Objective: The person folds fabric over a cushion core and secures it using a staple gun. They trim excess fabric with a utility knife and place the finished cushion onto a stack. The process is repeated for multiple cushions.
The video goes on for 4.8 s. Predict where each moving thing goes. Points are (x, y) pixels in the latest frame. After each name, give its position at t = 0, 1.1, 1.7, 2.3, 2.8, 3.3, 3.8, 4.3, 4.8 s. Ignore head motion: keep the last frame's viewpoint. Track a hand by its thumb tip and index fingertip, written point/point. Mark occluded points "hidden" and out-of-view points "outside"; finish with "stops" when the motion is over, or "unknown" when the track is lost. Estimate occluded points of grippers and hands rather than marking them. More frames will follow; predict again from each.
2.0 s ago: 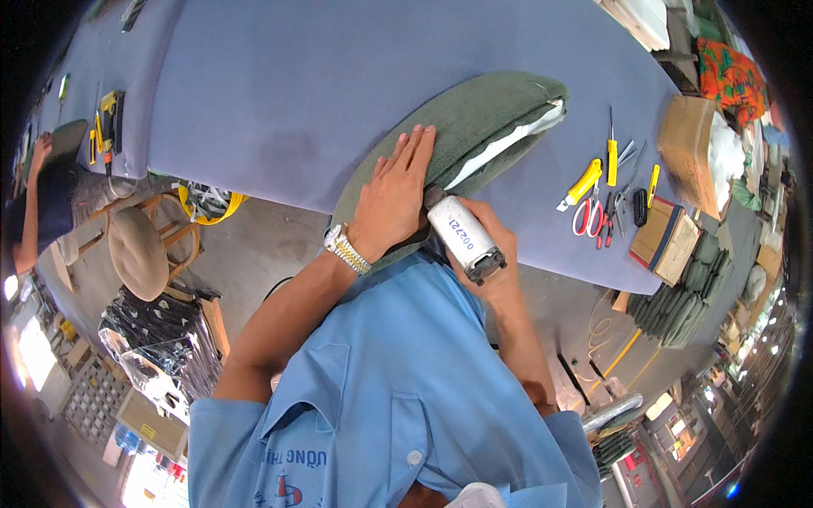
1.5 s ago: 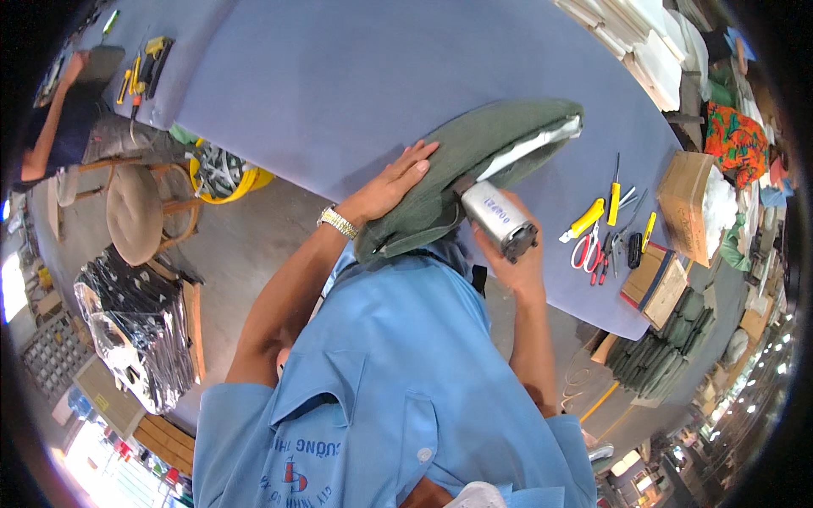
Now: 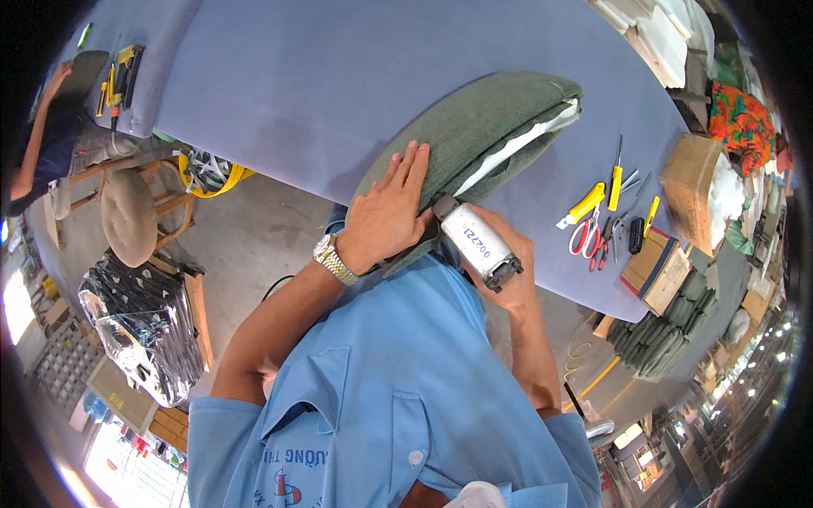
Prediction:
green fabric cushion: (464, 140) (453, 152) (458, 145) (458, 145) (456, 146) (451, 150) stops
silver pneumatic staple gun: (478, 243) (471, 237) (468, 249) (467, 253) (461, 256) (447, 245) (440, 248) (440, 254) (441, 261)
left hand: (421, 213)/(422, 145) (409, 231)/(406, 147) (412, 224)/(401, 157) (411, 225)/(403, 157) (408, 228)/(404, 157) (406, 241)/(409, 149) (394, 230)/(382, 162) (395, 230)/(382, 167) (390, 235)/(383, 170)
right hand: (460, 258)/(469, 208) (452, 245)/(459, 209) (453, 257)/(457, 218) (447, 264)/(455, 221) (444, 265)/(448, 224) (428, 257)/(432, 214) (426, 258)/(432, 215) (424, 264)/(430, 221) (425, 271)/(427, 231)

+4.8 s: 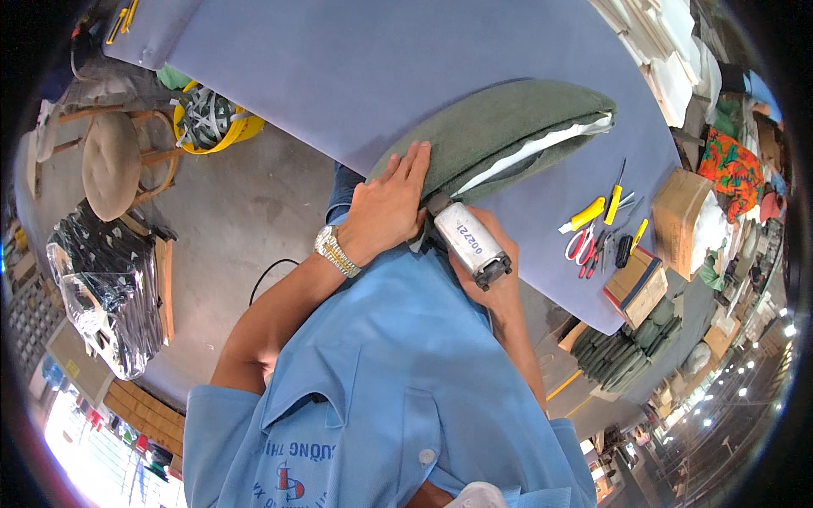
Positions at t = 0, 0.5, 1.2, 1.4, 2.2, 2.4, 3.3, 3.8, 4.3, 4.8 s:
green fabric cushion: (492, 137) (498, 124) (505, 131) (488, 125) (499, 132) (490, 134) (485, 130) (483, 128) (484, 118) (480, 120)
silver pneumatic staple gun: (470, 241) (487, 239) (500, 226) (472, 172) (470, 184) (472, 195) (414, 211) (411, 206) (405, 190) (400, 189)
left hand: (413, 210)/(422, 142) (418, 183)/(423, 115) (420, 165)/(447, 102) (420, 151)/(450, 106) (395, 156)/(424, 108) (394, 173)/(421, 108) (376, 167)/(408, 106) (373, 168)/(412, 110) (360, 155)/(395, 94) (355, 156)/(400, 110)
right hand: (451, 249)/(460, 209) (456, 242)/(483, 207) (463, 214)/(493, 201) (448, 177)/(482, 156) (438, 179)/(470, 161) (442, 184)/(469, 173) (392, 213)/(424, 180) (387, 213)/(416, 176) (388, 193)/(420, 158) (379, 194)/(408, 160)

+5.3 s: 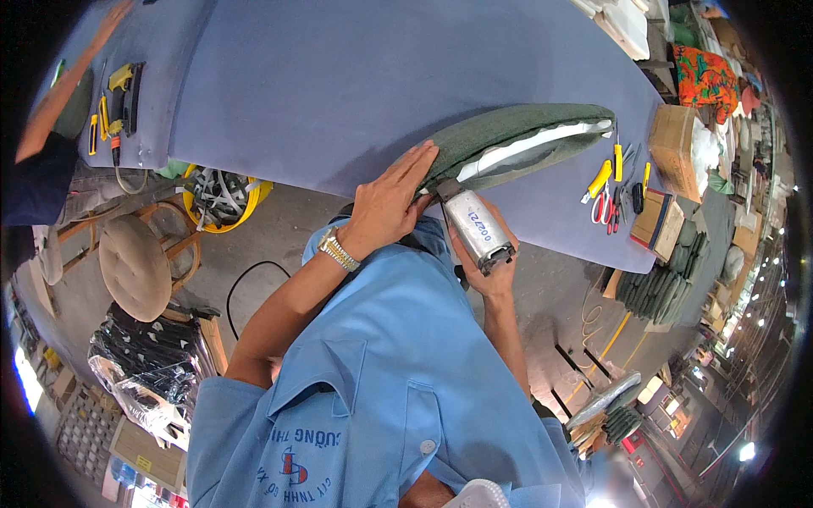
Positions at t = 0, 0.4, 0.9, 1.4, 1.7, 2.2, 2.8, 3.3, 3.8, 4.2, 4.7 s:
green fabric cushion: (508, 144) (506, 144) (498, 151) (504, 170) (489, 171) (493, 166) (482, 90) (509, 127) (476, 124) (513, 117) (504, 115)
silver pneumatic staple gun: (476, 225) (473, 229) (480, 244) (544, 229) (559, 198) stops
large yellow utility knife: (598, 180) (598, 180) (598, 180) (598, 180) (598, 180) (598, 180) (598, 180) (598, 180) (598, 180) (584, 172) (613, 117)
left hand: (418, 198)/(434, 144) (416, 202)/(434, 147) (427, 215)/(432, 155) (429, 236)/(427, 180) (416, 243)/(398, 197) (410, 241)/(371, 182) (456, 101)/(457, 105) (482, 140)/(472, 140) (456, 163)/(445, 154) (487, 141)/(473, 114) (510, 46)/(494, 10)
right hand: (451, 233)/(468, 197) (449, 239)/(465, 200) (459, 250)/(475, 212) (535, 240)/(555, 213) (577, 172)/(568, 165) (565, 144)/(550, 124) (514, 170)/(502, 138) (530, 185)/(524, 152) (556, 158)/(549, 149) (572, 178)/(584, 180) (608, 116)/(610, 109)

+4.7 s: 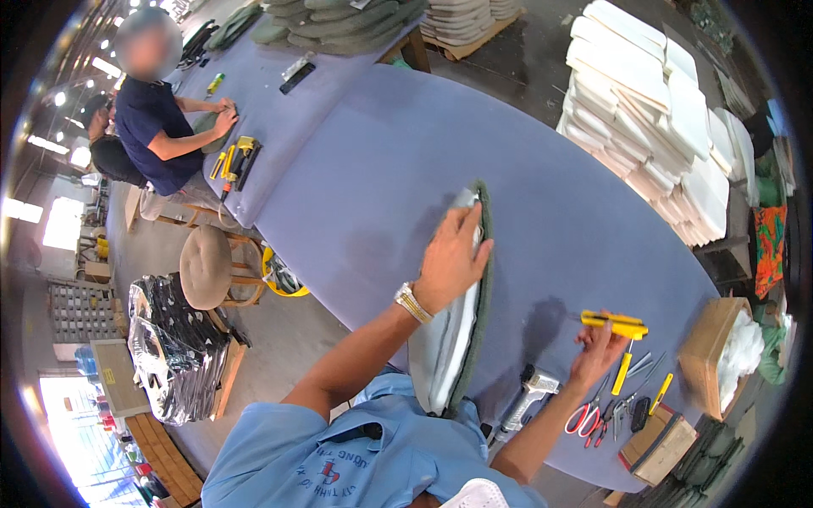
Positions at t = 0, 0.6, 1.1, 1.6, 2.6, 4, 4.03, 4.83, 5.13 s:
green fabric cushion: (455, 309) (456, 299) (457, 293) (459, 292) (454, 297) (457, 344) (456, 341) (460, 315) (459, 319)
large yellow utility knife: (614, 325) (529, 246) (519, 251) (511, 243) (504, 261) (485, 413) (486, 413) (488, 413) (480, 438)
thin strip of green fabric: hidden hidden hidden hidden hidden (507, 273) (515, 284) (513, 317) (509, 314)
left hand: (489, 243)/(479, 205) (476, 217)/(463, 206) (483, 216)/(466, 204) (469, 202)/(465, 212) (464, 197)/(462, 208) (524, 209)/(509, 223) (521, 230)/(498, 238) (510, 320)/(482, 317) (515, 312)/(484, 313)
right hand: (607, 324)/(619, 315) (519, 228)/(524, 215) (508, 231)/(517, 221) (494, 225)/(498, 216) (486, 237)/(490, 231) (472, 388)/(477, 387) (473, 388)/(478, 387) (477, 389)/(483, 385) (470, 412)/(476, 411)

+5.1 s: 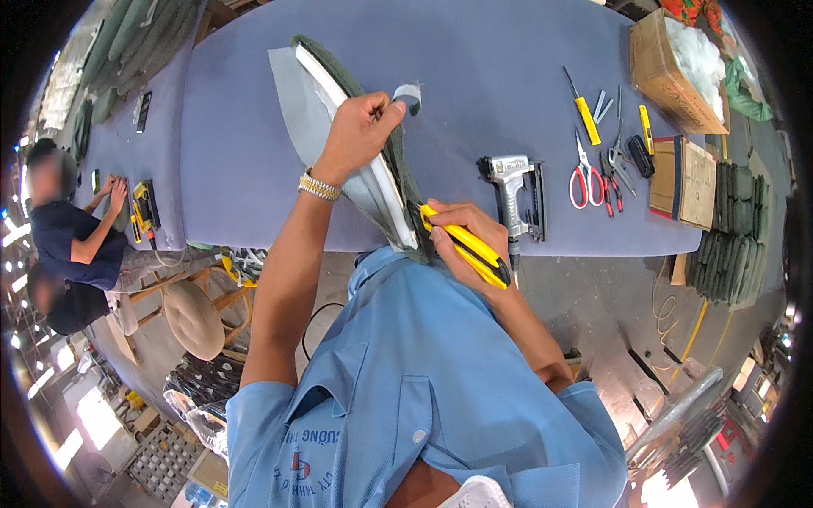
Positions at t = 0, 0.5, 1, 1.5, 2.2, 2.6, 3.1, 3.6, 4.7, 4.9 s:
green fabric cushion: (358, 150) (367, 146) (344, 171) (318, 198) (285, 211) (296, 196) (287, 206) (259, 205) (374, 149) (370, 150)
large yellow utility knife: (465, 245) (477, 272) (562, 153) (524, 126) stops
thin strip of green fabric: (400, 112) (403, 102) (344, 130) (301, 172) (263, 305) hidden hidden hidden hidden hidden
left hand: (403, 105)/(377, 128) (408, 91)/(385, 117) (342, 120)/(340, 143) (287, 165)/(307, 174) (250, 299)/(255, 306) (228, 278)/(228, 281) (297, 249)/(311, 244) (284, 229)/(306, 228) (365, 206)/(358, 193) (361, 213)/(354, 206)
right hand: (434, 226)/(438, 219) (452, 254)/(453, 245) (548, 162)/(562, 150) (469, 187)/(472, 168) (364, 208)/(364, 190) (389, 214)/(396, 197) (371, 223)/(386, 219) (296, 220)/(317, 191) (423, 165)/(440, 147) (409, 167)/(425, 142)

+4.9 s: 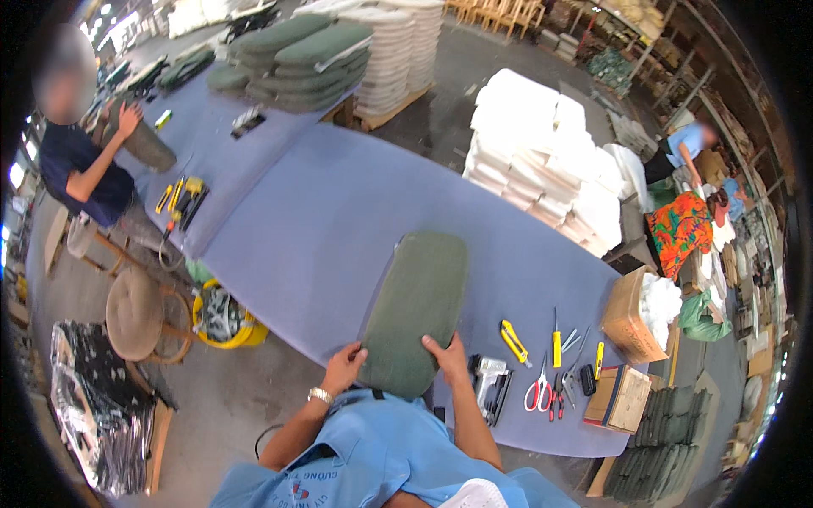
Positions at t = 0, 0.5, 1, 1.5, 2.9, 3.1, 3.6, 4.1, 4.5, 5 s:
green fabric cushion: (414, 312) (364, 286) (368, 293) (359, 289) (218, 431) (192, 479) hidden outside outside hidden
left hand: (366, 351)/(358, 343) (336, 310)/(317, 291) (353, 328)/(351, 334) (335, 325)/(345, 335) (280, 402)/(291, 421) (261, 452)/(265, 471) outside unknown
right hand: (424, 338)/(439, 326) (371, 364)/(369, 345) (426, 340)/(417, 339) (402, 337)/(408, 335) (191, 438)/(221, 467) (167, 457)/(189, 491) outside outside outside unknown

